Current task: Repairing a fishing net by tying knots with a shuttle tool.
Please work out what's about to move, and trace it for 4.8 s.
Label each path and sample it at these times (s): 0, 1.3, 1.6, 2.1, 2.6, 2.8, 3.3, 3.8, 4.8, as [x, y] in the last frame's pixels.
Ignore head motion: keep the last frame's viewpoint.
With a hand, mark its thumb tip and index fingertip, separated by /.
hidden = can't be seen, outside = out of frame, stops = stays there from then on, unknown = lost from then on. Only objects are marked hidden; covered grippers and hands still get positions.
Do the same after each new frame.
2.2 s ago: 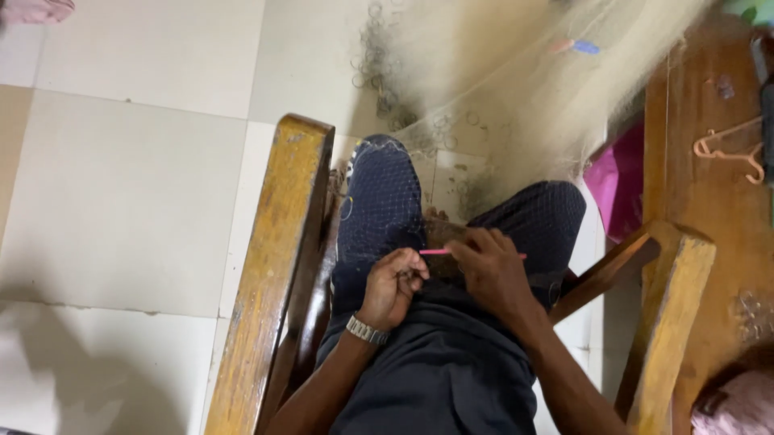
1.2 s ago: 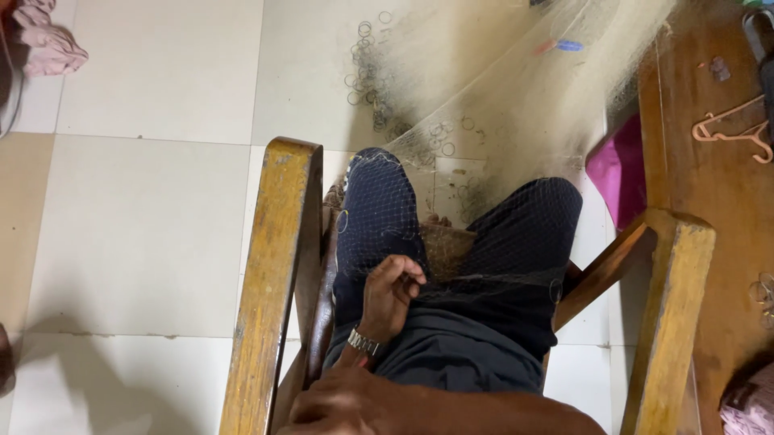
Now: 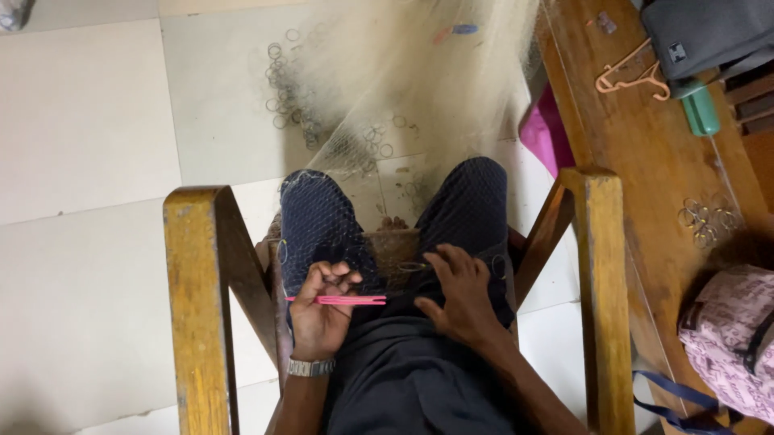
pink netting shuttle: [337, 300] [283, 287] [274, 267] [307, 280] [314, 291] [316, 287] [331, 285] [382, 293] [366, 403]
fine fishing net with metal rings: [405, 199] [371, 177] [378, 181] [391, 187] [399, 192] [409, 186] [410, 180] [400, 186] [393, 187]
left hand: [316, 272]/[327, 274] [258, 266]/[263, 238] [251, 239]/[262, 218] [283, 256]/[288, 245] [293, 266]/[296, 256] [294, 263]/[299, 252] [325, 249]/[328, 239] [304, 248]/[308, 254] [276, 277]/[280, 286]
right hand: [418, 299]/[427, 256] [503, 229]/[497, 231] [460, 253]/[461, 250] [465, 273]/[472, 263] [463, 259]/[453, 260] [479, 240]/[465, 237] [355, 303]/[353, 281] [398, 305]/[385, 296] [380, 390]/[377, 386]

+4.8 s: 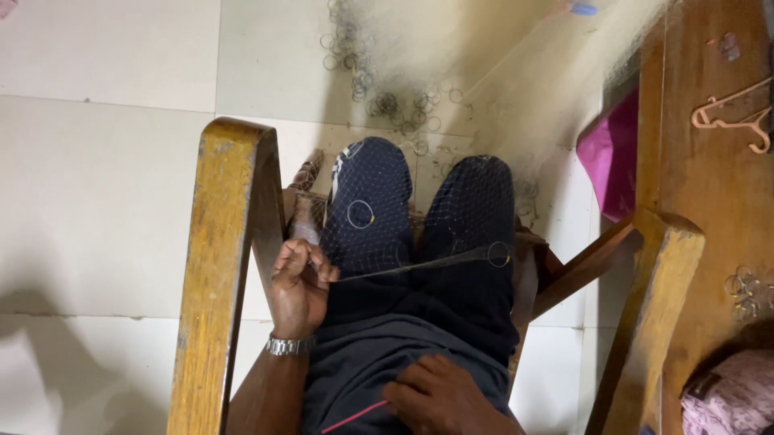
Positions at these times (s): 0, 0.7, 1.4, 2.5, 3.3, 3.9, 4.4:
pink netting shuttle: [373, 408] outside outside [398, 320] [517, 204] [491, 201] [498, 215]
fine fishing net with metal rings: [453, 181] [494, 189] [517, 186] [459, 171] [457, 176] [440, 188] [443, 188]
left hand: [303, 247]/[305, 256] [300, 238]/[308, 237] [315, 203]/[321, 203] [334, 228]/[340, 229] [403, 225]/[409, 221] [391, 270]/[402, 276] [391, 273]/[402, 281]
right hand: [390, 399]/[387, 393] outside [439, 429]/[431, 431] [417, 317]/[404, 311] [506, 219]/[502, 211] [493, 210]/[489, 201] [470, 213]/[468, 208]

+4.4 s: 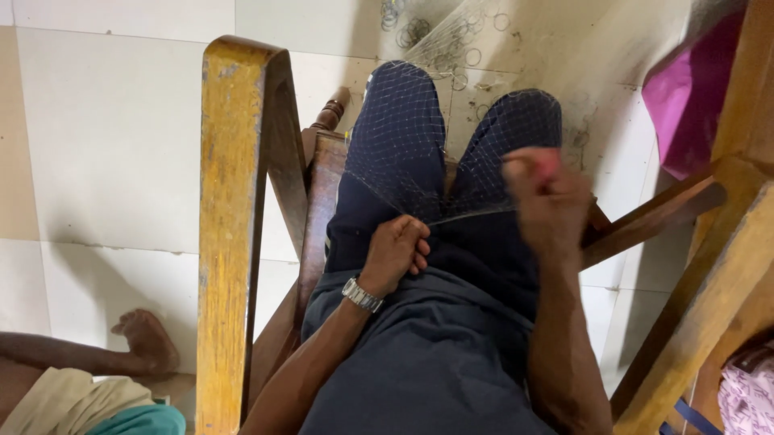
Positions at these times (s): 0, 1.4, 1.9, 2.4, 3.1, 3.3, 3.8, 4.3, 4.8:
pink netting shuttle: [547, 166] [285, 297] [265, 257] [263, 275] [256, 219] [433, 138] [473, 163] [435, 176] [398, 169]
fine fishing net with metal rings: [481, 133] [488, 131] [494, 131] [491, 126] [487, 120] [482, 105] [484, 114] [485, 111] [481, 100]
left hand: [417, 226]/[428, 235] [439, 188]/[432, 174] [441, 185]/[435, 179] [451, 186]/[433, 183] [435, 192]/[431, 189] [431, 203]/[427, 204] [428, 211]/[423, 212] [428, 214]/[423, 212] [432, 204]/[426, 203]
right hand: [513, 162]/[511, 156] [319, 289]/[309, 282] [299, 250]/[289, 245] [301, 269]/[287, 262] [313, 225]/[283, 212] [449, 160]/[447, 159] [496, 163]/[490, 168] [446, 171]/[442, 166] [401, 170]/[404, 173]

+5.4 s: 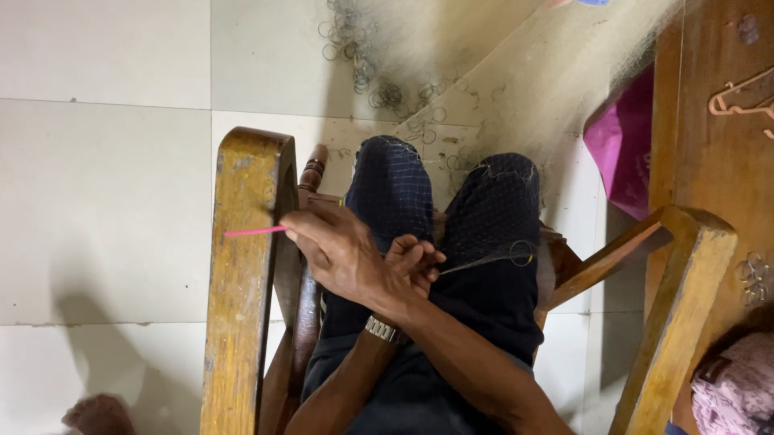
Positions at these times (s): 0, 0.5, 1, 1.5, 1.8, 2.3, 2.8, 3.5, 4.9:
pink netting shuttle: [269, 230] [274, 271] [269, 273] [283, 317] [351, 224] [446, 232] [439, 239] [478, 242] [424, 238]
right hand: [292, 231]/[276, 225] [304, 263]/[292, 265] [298, 265]/[291, 272] [311, 293]/[304, 303] [371, 246]/[361, 247] [438, 246]/[437, 244] [438, 244]/[449, 246] [476, 250]/[469, 238] [439, 248]/[435, 238]

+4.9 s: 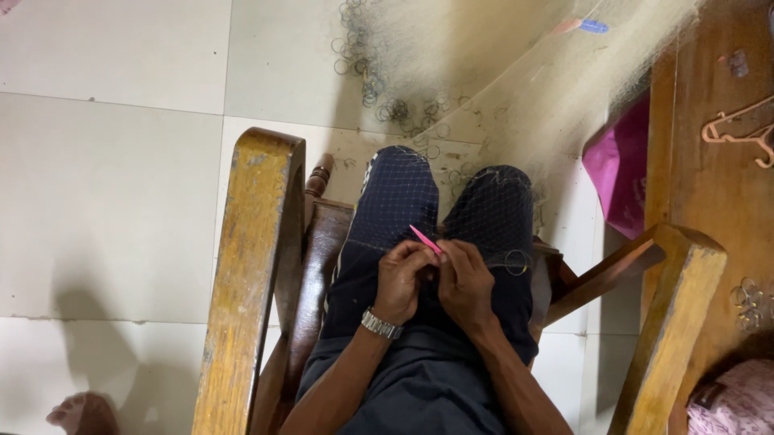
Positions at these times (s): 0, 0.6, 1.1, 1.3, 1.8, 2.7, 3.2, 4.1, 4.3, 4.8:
pink netting shuttle: [428, 242] [432, 180] [296, 287] [298, 260] [455, 245] [336, 378] [350, 376] [427, 346] [417, 353] [428, 339]
fine fishing net with metal rings: [470, 185] [461, 144] [474, 189] [473, 188] [468, 188] [476, 193] [480, 196] [457, 192] stops
left hand: [434, 253]/[431, 252] [432, 255]/[432, 253] [426, 258]/[425, 261] [427, 262]/[425, 258] [417, 241]/[429, 250] [415, 246]/[424, 249] [402, 235]/[417, 241] [398, 242]/[405, 240] [394, 238]/[402, 235] [393, 235]/[399, 229]
right hand: [442, 253]/[439, 242] [422, 181]/[422, 184] [308, 296]/[298, 278] [306, 279]/[304, 280] [472, 246]/[465, 243] [344, 366]/[336, 365] [349, 380]/[337, 374] [437, 353]/[431, 350] [431, 354]/[424, 350] [437, 344]/[433, 343]

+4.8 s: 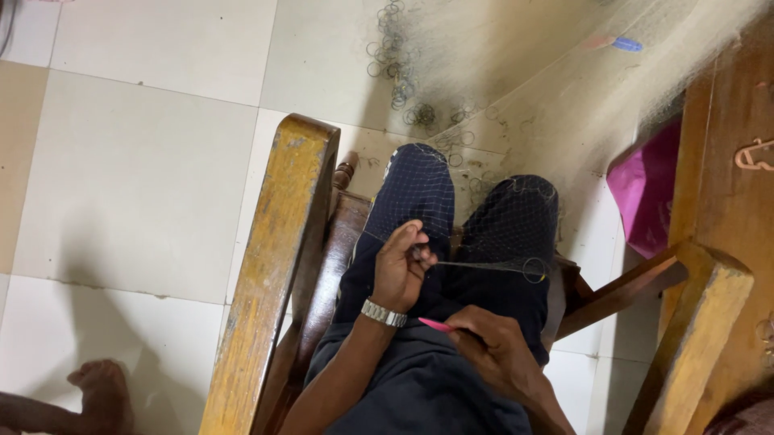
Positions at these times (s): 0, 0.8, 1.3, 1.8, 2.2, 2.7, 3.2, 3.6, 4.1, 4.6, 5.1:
pink netting shuttle: [441, 326] [438, 334] [463, 235] [469, 206] [461, 220] [452, 234] [395, 305] [389, 343] [378, 345] [339, 329] [321, 312]
fine fishing net with metal rings: [484, 190] [484, 188] [479, 184] [480, 170] [480, 171] [486, 180] [482, 190] stops
left hand: [414, 228]/[419, 222] [435, 237]/[438, 240] [436, 243]/[434, 242] [436, 243]/[434, 242] [435, 243]/[437, 236] [431, 231]/[433, 232] [404, 237]/[419, 235] [417, 243]/[416, 238] [428, 245]/[418, 243] [425, 262]/[417, 248] [428, 266]/[414, 248]
right hand: [449, 331]/[445, 330] [447, 337]/[441, 339] [485, 233]/[473, 231] [460, 217]/[453, 221] [453, 226]/[451, 228] [441, 245]/[442, 245] [391, 322]/[381, 322] [386, 338]/[363, 348] [373, 340]/[353, 348] [333, 319]/[315, 331] [308, 308]/[288, 317]

